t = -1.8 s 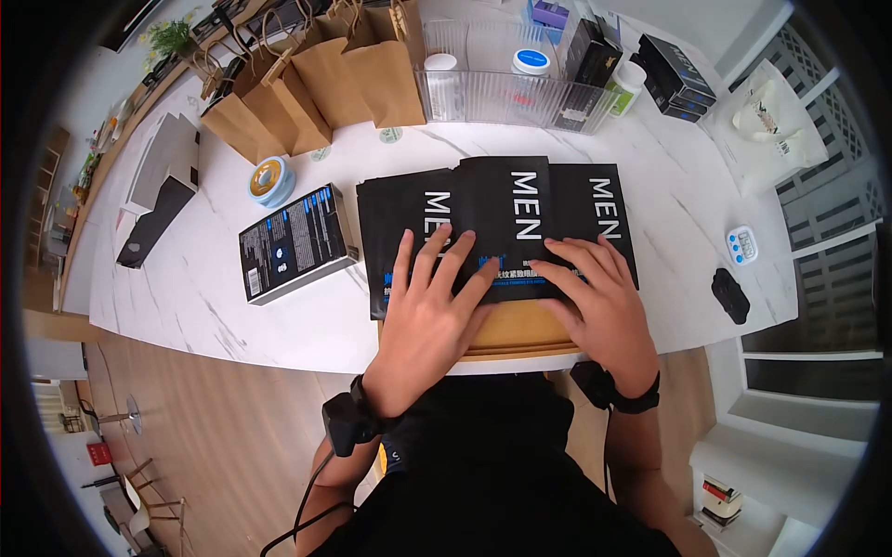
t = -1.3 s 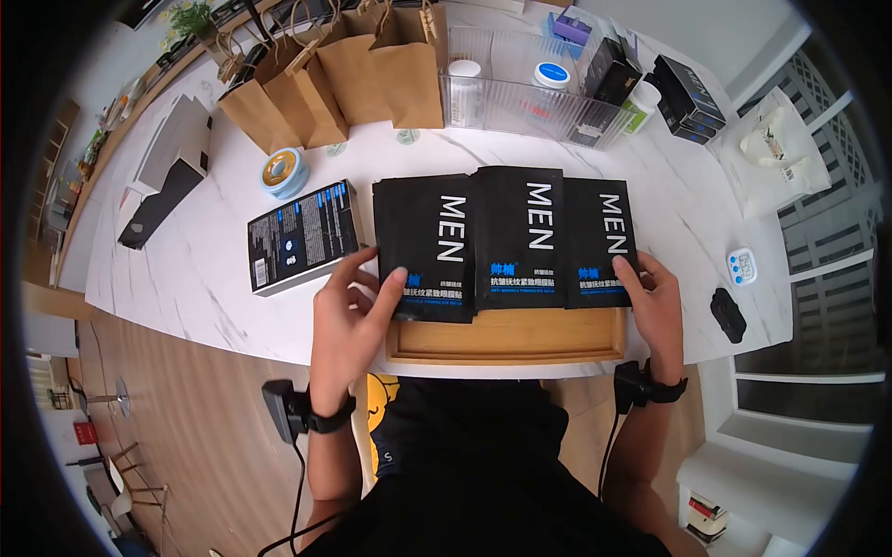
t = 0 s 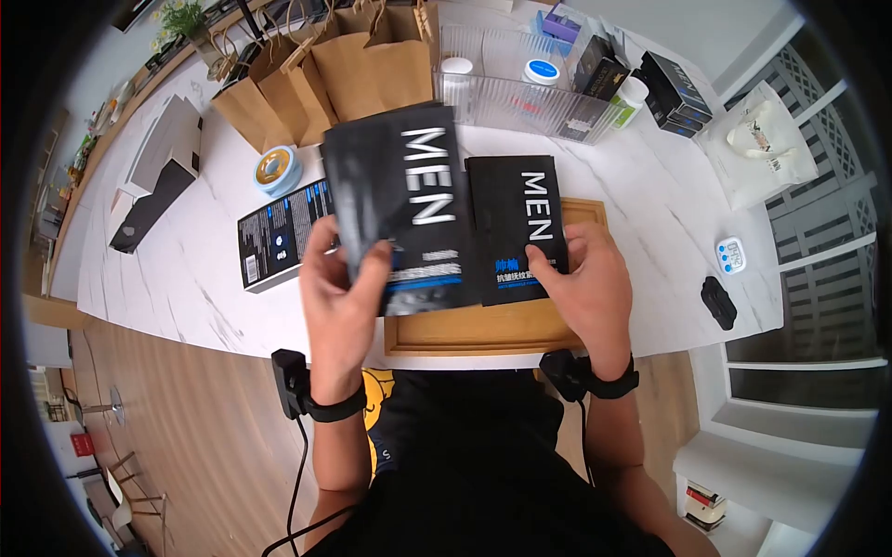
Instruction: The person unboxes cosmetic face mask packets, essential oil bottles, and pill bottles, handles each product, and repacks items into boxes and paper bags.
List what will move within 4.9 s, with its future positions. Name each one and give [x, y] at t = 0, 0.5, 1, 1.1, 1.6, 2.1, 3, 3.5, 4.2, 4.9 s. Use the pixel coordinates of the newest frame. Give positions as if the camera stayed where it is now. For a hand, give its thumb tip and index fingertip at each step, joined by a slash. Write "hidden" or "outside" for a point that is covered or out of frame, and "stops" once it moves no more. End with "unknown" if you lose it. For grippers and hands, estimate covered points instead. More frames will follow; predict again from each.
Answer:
stack of black MEN face mask packets: [446, 216] [520, 228] [509, 233] [514, 235] [517, 231] [535, 251] [530, 239] [476, 265] [463, 263] [474, 272]
left hand: [388, 240]/[373, 219] [510, 254]/[480, 218] [506, 262]/[481, 225] [514, 271]/[489, 224] [514, 303]/[482, 219] [508, 317]/[469, 211] [523, 301]/[490, 230] [463, 293]/[432, 250] [451, 303]/[378, 250] [522, 373]/[441, 266]
right hand: [538, 250]/[567, 245] [547, 238]/[556, 241] [540, 244]/[561, 203] [533, 250]/[536, 223] [536, 302]/[532, 242] [526, 324]/[523, 256] [531, 292]/[530, 259] [476, 285]/[476, 246] [476, 279]/[516, 222] [478, 302]/[442, 234]

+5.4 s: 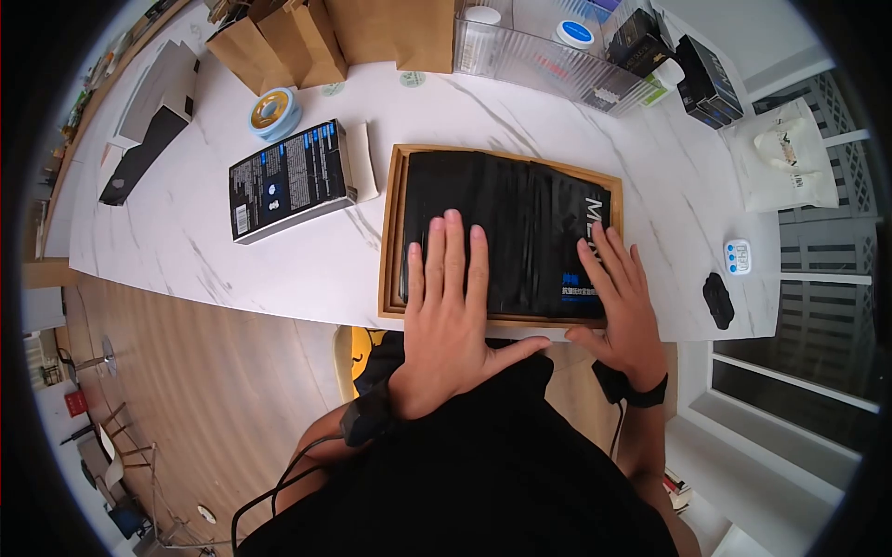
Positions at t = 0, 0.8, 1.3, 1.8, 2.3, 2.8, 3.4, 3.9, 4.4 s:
white gift box with gray stripe: [153, 95] [153, 95] [153, 95] [153, 95] [146, 94] [167, 121] [486, 249] [365, 273] [388, 296]
left hand: [542, 341]/[473, 226] [531, 333]/[458, 224] [531, 327]/[466, 226] [179, 154]/[157, 141] [146, 121]/[119, 126] [152, 201]/[120, 174] [310, 365]/[356, 211] [248, 327]/[311, 244] [265, 339]/[316, 279]
right hand: [556, 334]/[583, 242] [536, 346]/[556, 271] [534, 344]/[553, 271] [599, 334]/[629, 258] [598, 323]/[626, 262] [589, 319]/[624, 259] [530, 345]/[608, 204] [459, 302]/[507, 259] [518, 333]/[524, 321]

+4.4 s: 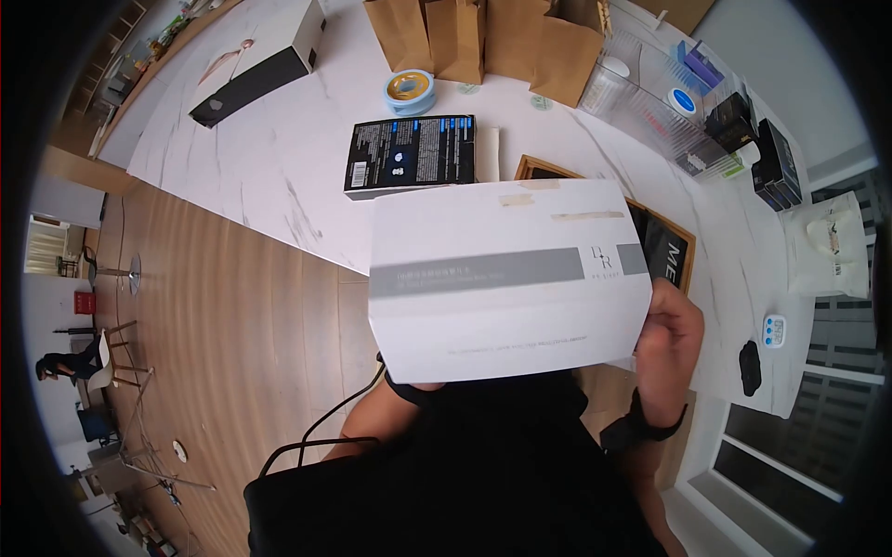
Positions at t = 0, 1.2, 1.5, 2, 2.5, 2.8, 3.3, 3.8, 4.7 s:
white gift box with gray stripe: [507, 278] [519, 270] [513, 266] [534, 276] [448, 239] [436, 238] [440, 228] [458, 235] [492, 231]
white hand cream tube with blue label: hidden [508, 317] [505, 300] [518, 319] [716, 288] [740, 323] [729, 314] stops
white hand cream tube with blue label: hidden [583, 316] [575, 290] [506, 297] [463, 282] [434, 279] [431, 266] [451, 275] hidden
left hand: [363, 288]/[439, 246] [380, 316]/[461, 268] [408, 313]/[468, 255] [446, 326]/[485, 263] [411, 315]/[371, 267] [364, 330]/[354, 261] [371, 322]/[363, 259] [392, 312]/[372, 252] [365, 316]/[426, 287]
right hand: [636, 321]/[628, 321] [665, 184]/[607, 153] [623, 233]/[630, 181] [549, 329]/[544, 299] [726, 292]/[725, 279] [766, 312]/[742, 298] [723, 311]/[729, 301] [727, 321]/[752, 311] [543, 280]/[546, 269]

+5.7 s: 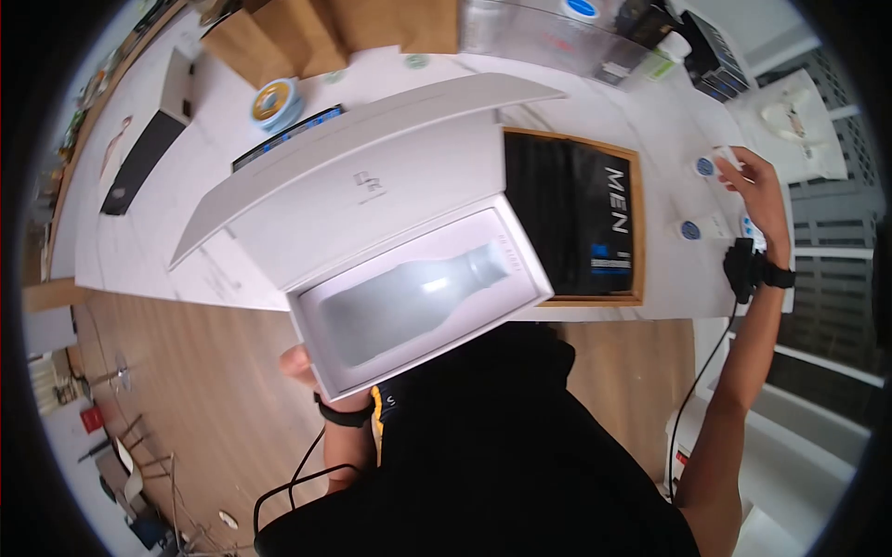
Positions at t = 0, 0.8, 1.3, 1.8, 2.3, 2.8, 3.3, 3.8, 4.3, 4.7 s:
white gift box with gray stripe: [397, 251] [491, 344] [432, 321] [354, 311] [165, 262] [168, 219] [167, 195] stops
black MEN face mask box: [716, 53] [716, 53] [716, 53] [716, 53] [716, 53] [716, 53] [716, 53] [716, 53] [718, 43] [771, 12]
left hand: [290, 359]/[325, 306] [364, 363]/[390, 307] [306, 340]/[331, 304] [323, 390]/[270, 348] [136, 315]/[147, 294] [174, 269]/[153, 261] [157, 227]/[118, 244] [383, 47]/[367, 50] [399, 55]/[385, 44] [386, 53]/[368, 34]
right hand: [719, 163]/[717, 155] [847, 287]/[848, 262] [507, 284]/[534, 230] [502, 335]/[433, 334] [578, 312]/[559, 305] [594, 313]/[579, 307] [613, 321]/[601, 313] [786, 110]/[781, 102] [711, 62]/[744, 65] [763, 28]/[793, 51]

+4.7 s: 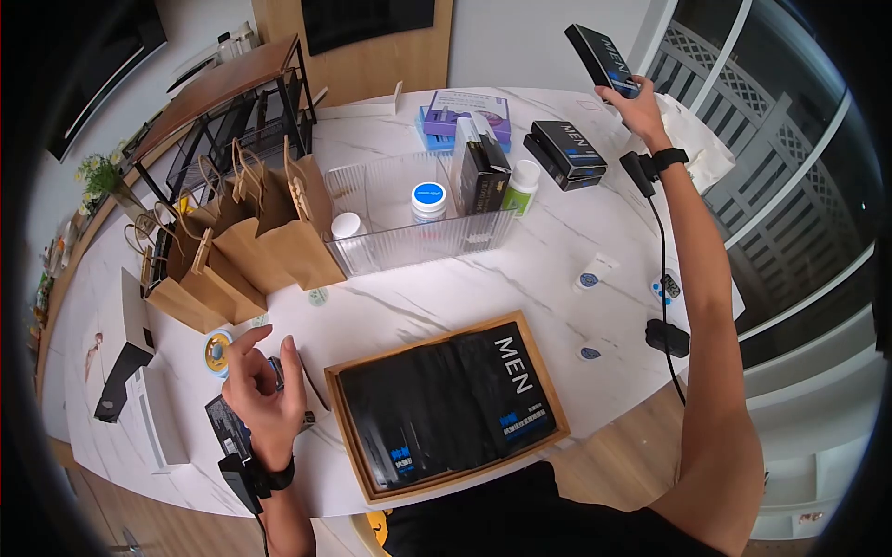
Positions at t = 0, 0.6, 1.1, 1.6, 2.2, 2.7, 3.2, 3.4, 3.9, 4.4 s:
black MEN face mask box: [602, 61] [564, 136] [566, 137] [555, 138] stops
left hand: [284, 342]/[266, 330] [301, 349]/[280, 333] [297, 345]/[278, 328] [303, 348]/[283, 329] [308, 351]/[293, 338] [318, 351]/[300, 338] [315, 350]/[307, 364] [311, 349]/[303, 381] [170, 324]/[176, 338] [172, 214]/[141, 238]
right hand: [599, 89]/[637, 83] [564, 168]/[596, 139] [563, 176]/[605, 134] [556, 189]/[594, 142] [691, 298]/[690, 286] [670, 352]/[682, 331] [635, 364]/[644, 382] [598, 373]/[614, 396] stops

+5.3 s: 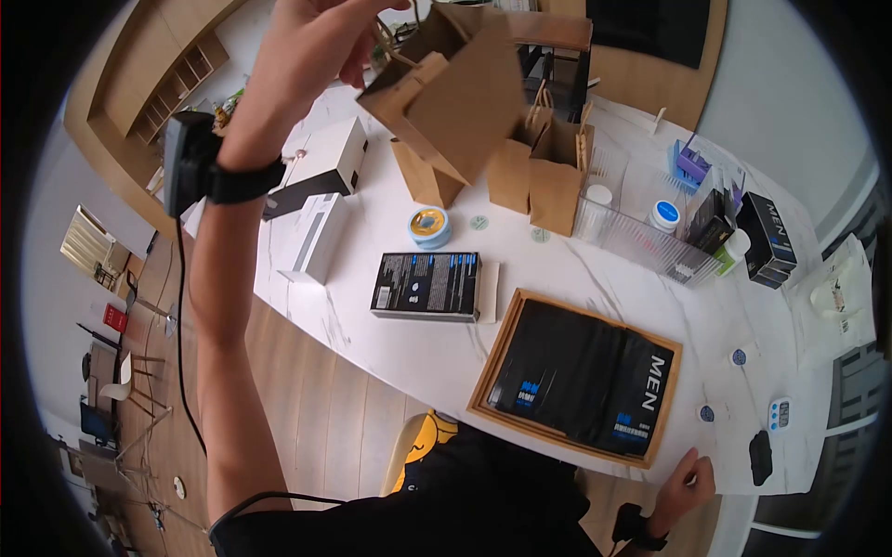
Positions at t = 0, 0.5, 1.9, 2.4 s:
brown paper bag with clothespin: [453, 100] [615, 327] [354, 199] [407, 153]
left hand: outside/[403, 6] [516, 492]/[490, 433] [267, 103]/[285, 144] [383, 58]/[382, 81]
right hand: [692, 452]/[688, 477] [597, 402]/[594, 363] [626, 471]/[633, 458] [712, 468]/[694, 465]

